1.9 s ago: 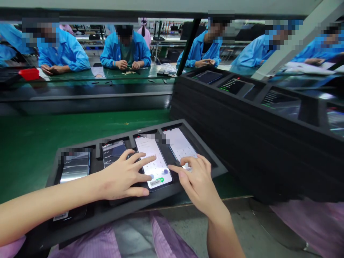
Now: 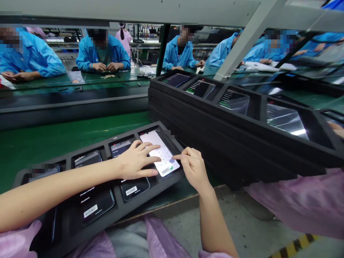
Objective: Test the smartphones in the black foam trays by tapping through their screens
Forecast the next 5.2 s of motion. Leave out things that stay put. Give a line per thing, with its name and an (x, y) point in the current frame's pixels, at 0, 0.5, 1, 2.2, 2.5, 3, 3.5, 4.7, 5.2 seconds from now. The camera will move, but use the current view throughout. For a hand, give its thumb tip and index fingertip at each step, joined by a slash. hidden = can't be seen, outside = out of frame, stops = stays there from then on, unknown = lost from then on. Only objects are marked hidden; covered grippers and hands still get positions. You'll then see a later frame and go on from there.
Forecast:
left hand: (158, 175)/(160, 162) (157, 175)/(158, 165) (156, 175)/(158, 163) (158, 175)/(160, 165) (160, 180)/(162, 170) (160, 181)/(162, 170) (51, 201)/(71, 177) outside/(25, 215) outside/(21, 215)
right hand: (182, 155)/(170, 160) (179, 156)/(167, 157) (178, 152)/(167, 150) (182, 153)/(171, 163) (183, 152)/(171, 162) (183, 152)/(172, 163) (185, 150)/(173, 158) (113, 179)/(107, 178) (161, 159)/(151, 161)

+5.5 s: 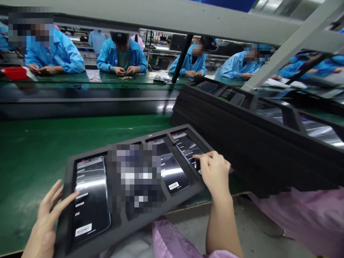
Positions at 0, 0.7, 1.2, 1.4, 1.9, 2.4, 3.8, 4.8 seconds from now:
right hand: (205, 157)/(193, 158) (132, 152)/(127, 157) (133, 153)/(126, 154) (132, 157)/(127, 160) (153, 141)/(146, 146) (157, 143)/(150, 150) (189, 139)/(179, 143) (135, 161)/(130, 161)

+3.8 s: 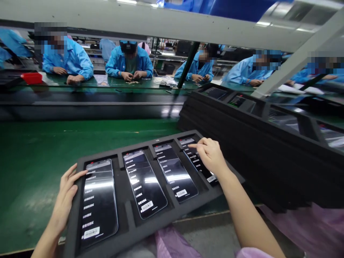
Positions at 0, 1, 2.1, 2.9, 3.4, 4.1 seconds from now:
left hand: (74, 183)/(85, 172) (73, 189)/(91, 180) (75, 182)/(88, 173) unknown
right hand: (197, 145)/(186, 149) (142, 166)/(137, 165) (197, 144)/(187, 150) (229, 182)/(211, 181) (194, 194)/(178, 194) (140, 190)/(135, 193)

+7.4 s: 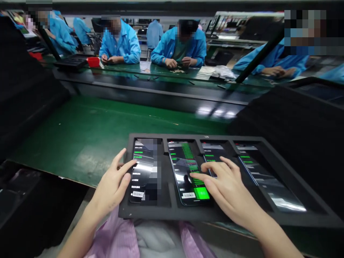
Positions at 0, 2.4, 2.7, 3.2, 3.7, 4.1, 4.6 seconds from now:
left hand: (129, 170)/(136, 162) (134, 182)/(124, 158) (129, 178)/(128, 160) (129, 178)/(137, 170) (128, 193)/(137, 182) (126, 190)/(135, 177) (126, 188)/(135, 175)
right hand: (206, 181)/(190, 178) (252, 205)/(227, 199) (208, 205)/(190, 198) (208, 178)/(193, 175) (206, 180)/(191, 179) (201, 179)/(187, 181) (207, 178)/(191, 176)

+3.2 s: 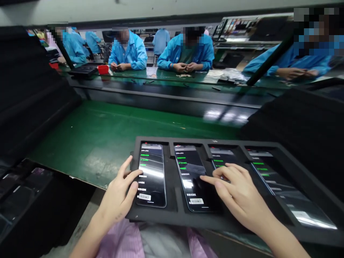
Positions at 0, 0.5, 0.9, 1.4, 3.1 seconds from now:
left hand: (135, 180)/(143, 173) (134, 195)/(143, 184) (132, 192)/(141, 180) (132, 190)/(141, 177) unknown
right hand: (216, 183)/(200, 180) (214, 186)/(198, 184) (208, 185)/(194, 186) (214, 184)/(198, 181) (281, 192)/(291, 176)

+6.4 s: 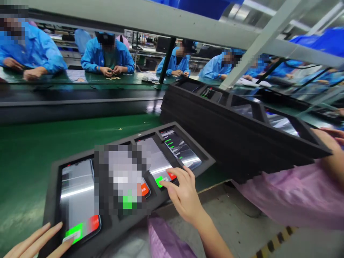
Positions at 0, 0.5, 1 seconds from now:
right hand: (173, 187)/(159, 184) (136, 202)/(129, 197) (136, 178)/(133, 173)

